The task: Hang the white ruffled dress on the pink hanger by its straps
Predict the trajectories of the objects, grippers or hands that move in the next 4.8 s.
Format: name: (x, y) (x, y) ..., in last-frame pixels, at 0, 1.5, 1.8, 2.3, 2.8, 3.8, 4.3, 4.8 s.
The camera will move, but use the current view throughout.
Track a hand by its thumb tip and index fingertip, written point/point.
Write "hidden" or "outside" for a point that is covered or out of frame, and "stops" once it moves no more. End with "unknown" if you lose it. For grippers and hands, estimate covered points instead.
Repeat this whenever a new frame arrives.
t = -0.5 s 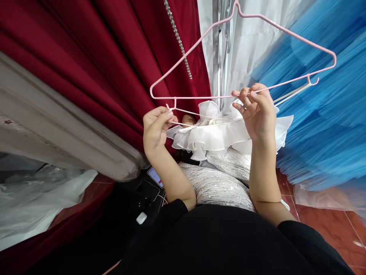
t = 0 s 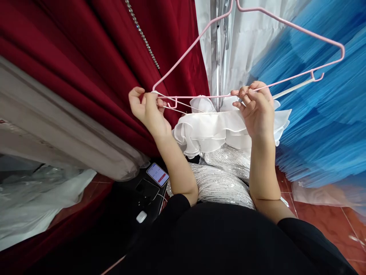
pink hanger: (228, 96) (212, 91) (211, 91) (206, 91) (208, 93) stops
left hand: (156, 94)/(147, 93) (162, 76)/(182, 89) (165, 75)/(188, 88) (159, 76)/(184, 89) (166, 79)/(182, 91) (165, 78)/(182, 90) (165, 78)/(182, 90) (169, 79)/(185, 92)
right hand: (250, 88)/(249, 89) (275, 100)/(270, 108) (262, 108)/(268, 100) (252, 130)/(256, 131) (242, 117)/(243, 115) (239, 119)/(241, 125) (284, 99)/(282, 90) (266, 108)/(268, 100)

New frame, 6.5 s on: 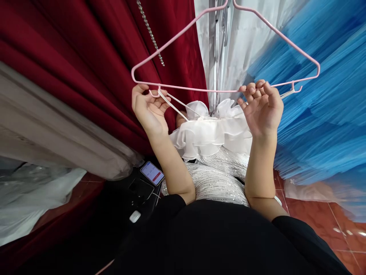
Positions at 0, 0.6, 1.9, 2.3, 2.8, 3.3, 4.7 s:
pink hanger: (224, 91) (226, 90) (225, 90) (227, 89) (232, 92) (233, 92) (217, 93)
left hand: (150, 91)/(148, 87) (187, 81)/(201, 85) (183, 75)/(189, 90) (186, 76)/(197, 88) (169, 93)/(168, 102) (167, 101)/(166, 103) (167, 76)/(183, 89)
right hand: (274, 79)/(259, 88) (265, 81)/(256, 86) (288, 98)/(292, 91) (266, 81)/(250, 81) (275, 79)/(250, 91) (274, 78)/(252, 91) (290, 101)/(296, 86)

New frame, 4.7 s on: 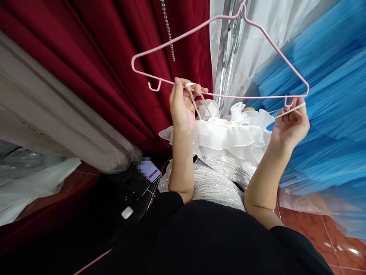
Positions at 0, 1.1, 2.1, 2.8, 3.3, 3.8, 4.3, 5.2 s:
left hand: (178, 75)/(191, 89) (182, 73)/(194, 90) (146, 86)/(148, 85) (148, 89)/(150, 82) (170, 86)/(181, 91) (187, 82)/(201, 85) (180, 81)/(192, 88) (177, 78)/(192, 87)
right hand: (292, 111)/(299, 97) (304, 103)/(309, 97) (235, 95)/(236, 101) (236, 96)/(237, 101) (233, 97)/(237, 101) (234, 97)/(234, 98) (269, 104)/(284, 100) (299, 105)/(290, 109)

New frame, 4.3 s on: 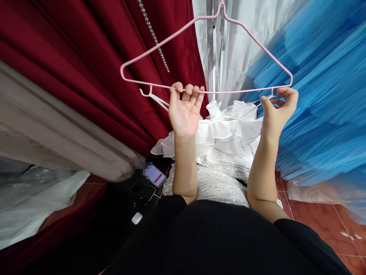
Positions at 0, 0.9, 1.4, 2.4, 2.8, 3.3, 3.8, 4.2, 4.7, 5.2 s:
pink hanger: (215, 92) (218, 93) (214, 95) (219, 95) (222, 93) (222, 95) (226, 95) (224, 95) (223, 94) (214, 91)
left hand: (171, 85)/(184, 91) (167, 83)/(183, 90) (168, 83)/(181, 93) (167, 81)/(180, 91) (175, 85)/(192, 90) (168, 88)/(181, 98) (166, 102)/(159, 100) (156, 97)/(159, 104) (151, 97)/(152, 94) (171, 85)/(186, 85)
right hand: (263, 98)/(278, 92) (293, 95)/(285, 100) (274, 100)/(277, 102) (279, 98)/(282, 99) (244, 93)/(239, 86) (262, 84)/(243, 96) (263, 84)/(243, 96) (264, 83)/(244, 96) (268, 81)/(246, 94) (251, 86)/(241, 91)

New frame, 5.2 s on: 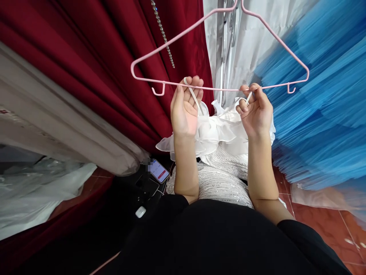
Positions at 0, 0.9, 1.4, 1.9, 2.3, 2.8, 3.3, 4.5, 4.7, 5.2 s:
left hand: (178, 82)/(194, 83) (166, 74)/(183, 83) (168, 71)/(183, 82) (172, 78)/(184, 82) (168, 82)/(182, 83) (151, 96)/(148, 87) (146, 90)/(144, 83) (167, 91)/(170, 82) (164, 89)/(175, 81) (160, 84)/(179, 83)
right hand: (261, 84)/(250, 90) (291, 106)/(295, 101) (301, 95)/(314, 90) unknown

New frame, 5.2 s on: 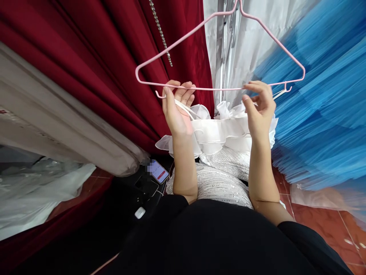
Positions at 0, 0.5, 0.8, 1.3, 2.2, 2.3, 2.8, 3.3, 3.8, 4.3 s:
pink hanger: (222, 89) (222, 90) (223, 92) (228, 95) (237, 93) (237, 93) (239, 95) (236, 96) (239, 96) (240, 96)
left hand: (160, 84)/(179, 84) (161, 84)/(176, 85) (160, 84)/(175, 88) (160, 83)/(175, 89) (163, 83)/(178, 89) (165, 83)/(179, 88) (176, 98)/(176, 97) (165, 102)/(163, 103) (152, 93)/(155, 98) (152, 94)/(154, 97)
right hand: (246, 95)/(246, 88) (270, 91)/(267, 99) (284, 91)/(274, 106) (311, 93)/(317, 89) (289, 80)/(268, 86) (292, 78)/(262, 92) (291, 76)/(264, 95) (295, 74)/(266, 95) (290, 74)/(266, 94) (289, 75)/(263, 94)

